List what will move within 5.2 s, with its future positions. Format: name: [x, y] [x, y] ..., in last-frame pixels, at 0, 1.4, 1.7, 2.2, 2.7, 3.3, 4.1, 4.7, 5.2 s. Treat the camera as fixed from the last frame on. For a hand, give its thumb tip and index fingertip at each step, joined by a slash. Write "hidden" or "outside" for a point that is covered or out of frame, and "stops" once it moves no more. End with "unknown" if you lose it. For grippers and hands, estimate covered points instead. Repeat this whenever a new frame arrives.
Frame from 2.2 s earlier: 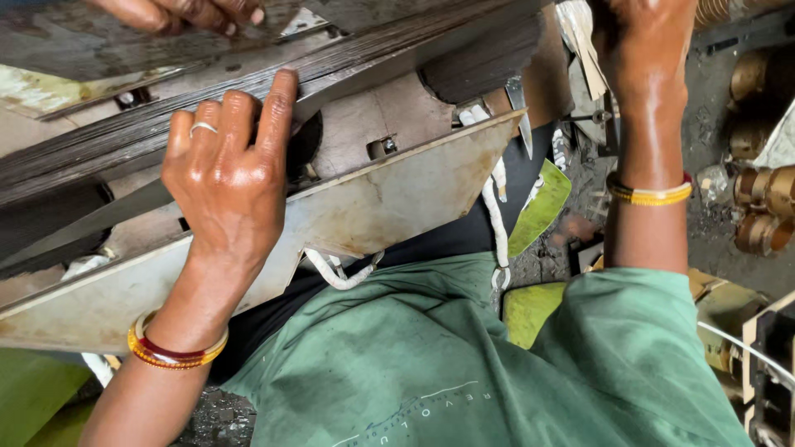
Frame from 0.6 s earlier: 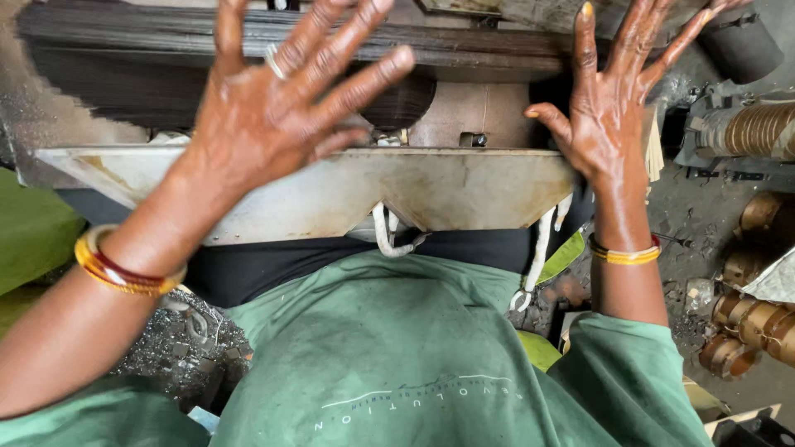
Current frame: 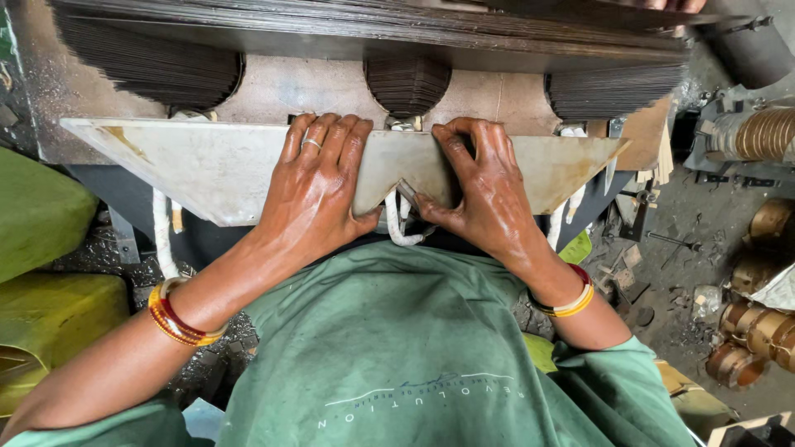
notched steel lamination sheet: [397, 155] [356, 40] [397, 43] [414, 53] [422, 48] [425, 50] hidden hidden hidden
left hand: [374, 214]/[367, 122] outside [35, 51]/[2, 35] [133, 60]/[101, 14] [400, 39]/[401, 29] [401, 42]/[399, 38] [373, 23]/outside [349, 67]/outside [375, 215]/[374, 123]
right hand: [422, 204]/[437, 128] [445, 79]/[469, 67] [481, 67]/[492, 56] [482, 66]/[498, 53] [491, 53]/[503, 51] [482, 68]/[498, 65] [474, 65]/[507, 31] [486, 78]/outside [418, 201]/[430, 135]

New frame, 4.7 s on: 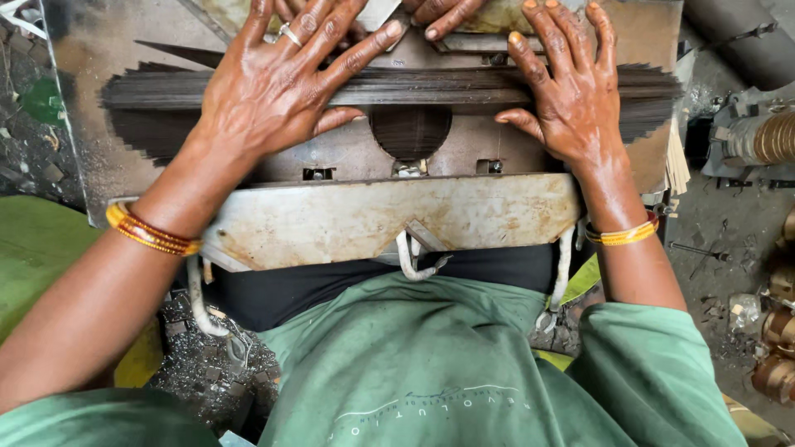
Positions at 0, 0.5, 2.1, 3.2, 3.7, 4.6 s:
notched steel lamination sheet: [407, 201] [409, 197] [471, 103] [467, 103] [465, 100] [421, 101]
left hand: [356, 121]/[385, 31] [388, 252]/[382, 169] [435, 108]/[499, 68] [452, 99]/[509, 61] [442, 102]/[508, 64] [411, 100]/[404, 105]
right hand: [484, 118]/[509, 33] [428, 236]/[435, 177] unknown

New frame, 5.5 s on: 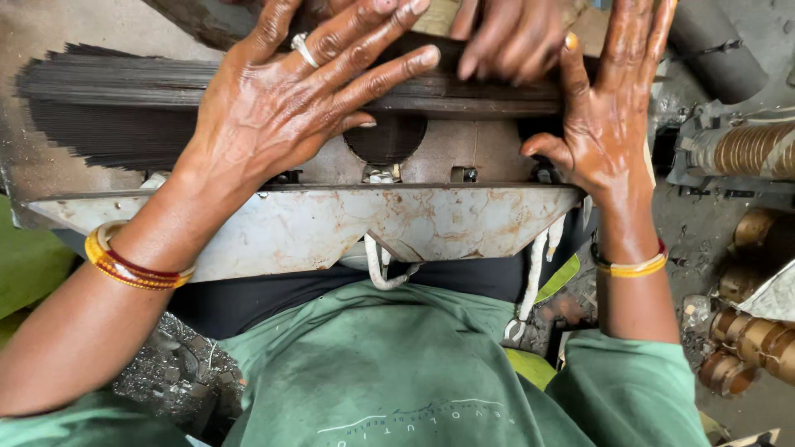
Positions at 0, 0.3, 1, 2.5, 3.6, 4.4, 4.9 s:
notched steel lamination sheet: [370, 211] [370, 211] [368, 199] [333, 125] [345, 122] [358, 108] [380, 110]
left hand: [363, 125]/[418, 46] [334, 108]/[391, 60] [342, 255]/[327, 173] outside outside outside [311, 129]/[305, 96]
right hand: [512, 151]/[552, 46] [473, 153]/[516, 59] [398, 247]/[408, 180] [442, 156]/[436, 146] [434, 143]/[437, 130] [465, 129]/[472, 112] [464, 123]/[476, 111]

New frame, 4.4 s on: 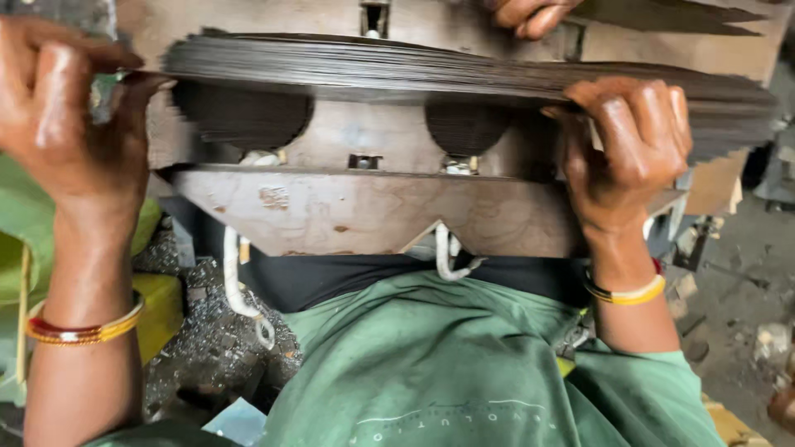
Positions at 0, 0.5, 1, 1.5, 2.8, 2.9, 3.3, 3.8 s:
notched steel lamination sheet: [453, 94] [479, 98] hidden hidden hidden hidden hidden hidden
left hand: [137, 97]/[120, 70] [413, 113]/[418, 79] [408, 89]/[440, 43] [398, 122]/[472, 57] [420, 242]/[416, 165] [421, 243]/[416, 165] [421, 245]/[419, 163] [423, 245]/[421, 160]
right hand: [561, 120]/[575, 102] [558, 114]/[577, 102] [548, 123]/[587, 88] [571, 135]/[653, 27] [457, 242]/[482, 174] [459, 242]/[483, 172] [459, 243]/[485, 171] [461, 243]/[492, 175]

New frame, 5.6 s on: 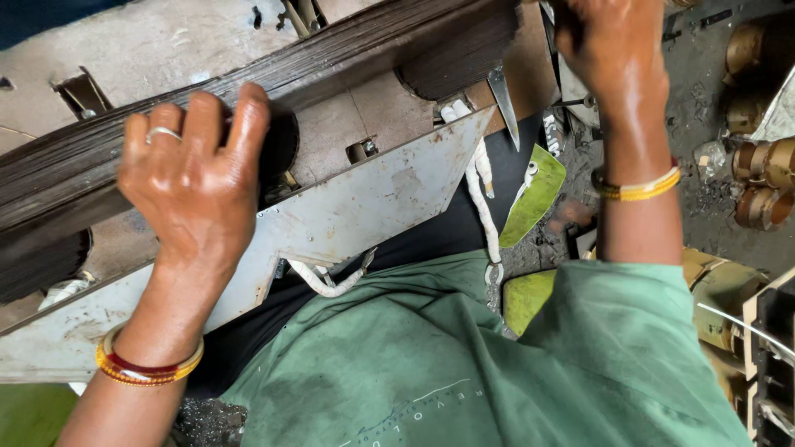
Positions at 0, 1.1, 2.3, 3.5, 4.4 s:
notched steel lamination sheet: [283, 106] [233, 119] hidden hidden hidden
notched steel lamination sheet: [283, 230] [283, 230] [283, 230] [275, 219] [291, 216]
left hand: [244, 106]/[253, 90] [184, 144]/[176, 139] [175, 159]/[75, 66] [281, 288]/[203, 206] [275, 277]/[220, 232]
right hand: [580, 17]/outside [503, 28]/outside [382, 100]/[323, 34] [316, 235]/[274, 183] [302, 259]/[286, 201]

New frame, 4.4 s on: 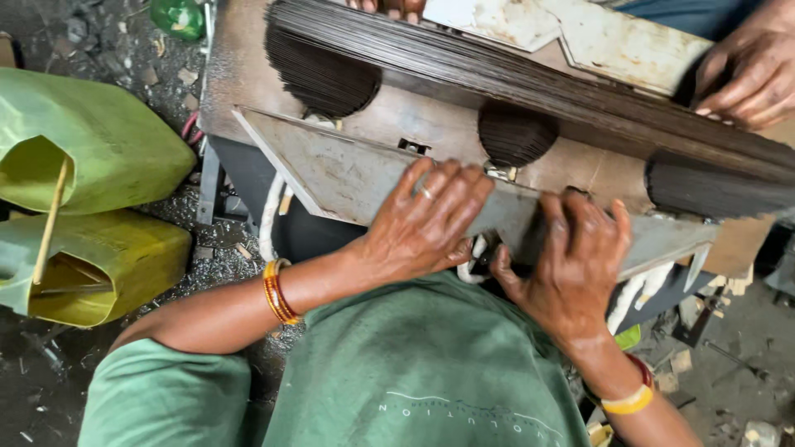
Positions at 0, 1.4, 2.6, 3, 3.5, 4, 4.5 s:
notched steel lamination sheet: [503, 207] [508, 102] hidden hidden hidden hidden hidden
notched steel lamination sheet: hidden [476, 203] [476, 203] [476, 203] [479, 200] [483, 203] [512, 201]
left hand: [461, 239]/[481, 182] [260, 49]/[244, 26] [439, 109]/[517, 32] [467, 122]/[550, 63] [447, 235]/[466, 166] [452, 239]/[470, 173] [449, 187]/[468, 186]
right hand: [501, 243]/[548, 199] [606, 152]/[629, 144] [583, 166]/[635, 86] [596, 167]/[642, 91] [485, 246]/[526, 184] [489, 253]/[530, 188] [713, 283]/[701, 263]

